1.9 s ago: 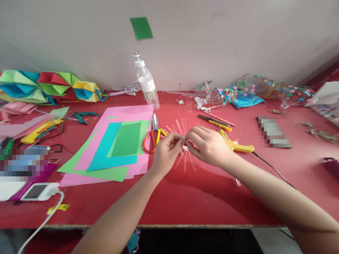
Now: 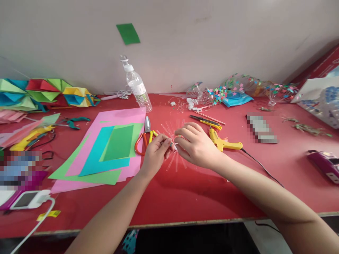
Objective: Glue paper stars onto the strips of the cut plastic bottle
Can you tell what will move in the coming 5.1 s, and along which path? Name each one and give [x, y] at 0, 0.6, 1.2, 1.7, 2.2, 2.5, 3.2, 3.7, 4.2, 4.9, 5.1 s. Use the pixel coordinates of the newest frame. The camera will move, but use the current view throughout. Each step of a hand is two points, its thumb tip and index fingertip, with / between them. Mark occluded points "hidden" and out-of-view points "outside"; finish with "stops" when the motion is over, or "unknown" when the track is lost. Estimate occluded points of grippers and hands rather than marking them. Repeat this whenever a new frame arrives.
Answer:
left hand: [173, 137]/[169, 146] [174, 137]/[170, 146] [165, 136]/[159, 149] [169, 138]/[170, 144] [158, 134]/[161, 143] [164, 147]/[166, 134] [172, 151]/[174, 133] [167, 141]/[170, 133] [168, 140]/[168, 138] [170, 142]/[173, 136] [171, 143]/[173, 138]
right hand: [177, 144]/[177, 146] [177, 143]/[178, 145] [177, 145]/[172, 144] [176, 145]/[174, 144] [179, 142]/[175, 139] [183, 139]/[178, 137] [187, 138]/[182, 139] [185, 143]/[186, 142] [184, 144]/[184, 147] [183, 144]/[182, 142] [183, 142]/[181, 142]

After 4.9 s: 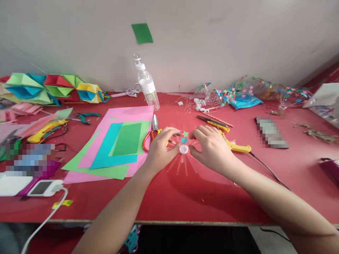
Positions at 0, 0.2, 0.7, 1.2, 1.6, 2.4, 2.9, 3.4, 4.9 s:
clear plastic bottle top cut into strips: [183, 149] [184, 149] [183, 148] [183, 148] [183, 148] [184, 148] [183, 148] [190, 151] [190, 151]
left hand: [179, 142]/[183, 135] [180, 142]/[182, 137] [178, 141]/[180, 137] [177, 141]/[180, 136] [177, 141]/[179, 136] [180, 140]/[182, 137] [180, 141]/[182, 136] [177, 141]/[180, 133] [175, 134]/[178, 131]
right hand: [192, 144]/[191, 141] [192, 142]/[190, 141] [193, 142]/[187, 140] [185, 144]/[182, 142] [185, 144]/[183, 146] [186, 143]/[183, 141] [187, 144]/[184, 141] [219, 118]/[216, 121] [214, 133]/[213, 137]

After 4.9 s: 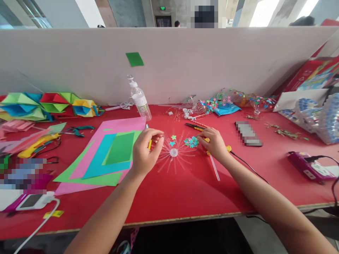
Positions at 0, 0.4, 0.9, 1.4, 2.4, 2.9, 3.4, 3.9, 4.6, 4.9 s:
yellow hot glue gun: [216, 150] [216, 150] [216, 150] [211, 147] [206, 163] [206, 162] [206, 163] [206, 162] [208, 150] [210, 149]
small blue paper star: hidden [188, 148] [188, 158] [181, 151] [176, 145] [176, 146] [176, 146] [176, 145] [169, 139] [173, 142]
left hand: [161, 138]/[163, 136] [188, 150]/[186, 152] [186, 157]/[187, 161] [179, 153]/[181, 157] [174, 148]/[175, 151] [174, 148]/[175, 152] [174, 149]/[175, 152] [174, 148]/[175, 152] [167, 141]/[167, 143] [171, 144]/[172, 147]
right hand: [197, 136]/[197, 140] [191, 147]/[189, 152] [190, 157]/[192, 159] [220, 152]/[215, 148] [195, 166]/[204, 169] [195, 165]/[205, 169] [194, 165]/[206, 169] [194, 165]/[206, 169] [214, 156]/[211, 151] [215, 152]/[211, 146]

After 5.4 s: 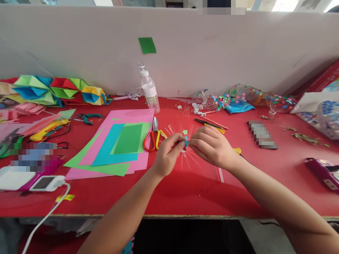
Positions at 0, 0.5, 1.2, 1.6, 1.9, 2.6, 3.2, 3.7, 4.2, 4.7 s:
clear plastic bottle top cut into strips: [184, 149] [184, 149] [185, 147] [184, 147] [186, 146] [189, 144] [188, 145] stops
small blue paper star: [186, 143] [199, 134] [190, 141] [195, 137] [190, 143] [186, 146] [185, 149] [186, 147] stops
left hand: [185, 142]/[186, 148] [170, 134]/[173, 135] [173, 134]/[176, 135] [181, 138]/[182, 139] [186, 142]/[187, 144] [184, 148]/[187, 147] [184, 149]/[187, 147] [185, 150]/[188, 149] [186, 146]/[187, 150] [184, 147]/[186, 151]
right hand: [192, 148]/[190, 147] [203, 132]/[202, 135] [194, 145]/[194, 148] [198, 139]/[198, 141] [193, 143]/[193, 146] [190, 148]/[190, 150] [190, 150]/[191, 153] [190, 147]/[192, 149] stops

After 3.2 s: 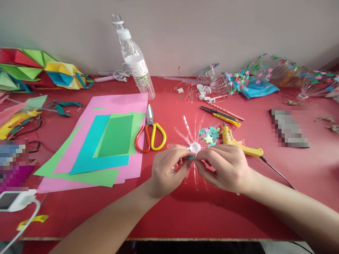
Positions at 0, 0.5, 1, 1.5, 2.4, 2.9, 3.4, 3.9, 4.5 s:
clear plastic bottle top cut into strips: [195, 148] [196, 148] [196, 148] [196, 151] [196, 151] [196, 150] [195, 149] [193, 156] [193, 157]
small blue paper star: [191, 158] [193, 155] [193, 153] [193, 154] [194, 153] [191, 152] [188, 150] [186, 149] [189, 149]
left hand: [190, 157]/[195, 157] [192, 159]/[196, 158] [192, 155]/[194, 161] [190, 155]/[193, 161] [192, 151]/[191, 159] [192, 149]/[189, 159] [191, 150]/[188, 160] [184, 141]/[180, 154] [182, 144]/[183, 142]
right hand: [199, 160]/[200, 165] [199, 156]/[202, 159] [200, 155]/[202, 157] [199, 156]/[199, 159] [200, 155]/[198, 157] [200, 156]/[198, 158] [198, 156]/[197, 158] [217, 138]/[214, 135] [203, 153]/[197, 146]

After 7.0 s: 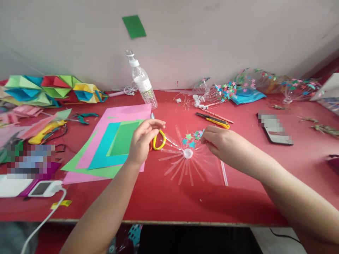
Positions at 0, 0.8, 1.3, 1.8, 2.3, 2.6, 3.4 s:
clear plastic bottle top cut into strips: [188, 153] [188, 151] [188, 148] [189, 150] [182, 146] stops
small blue paper star: [185, 142] [193, 137] [197, 137] [185, 145] [184, 134] stops
left hand: [158, 130]/[162, 125] [187, 157]/[186, 146] [189, 152]/[185, 145] [193, 158]/[193, 146] [190, 153]/[189, 144] stops
right hand: [213, 142]/[205, 148] [210, 135]/[203, 140] [213, 131]/[205, 134] [215, 128]/[205, 130] [196, 147]/[190, 142] [194, 145]/[189, 144] [195, 145]/[192, 150]

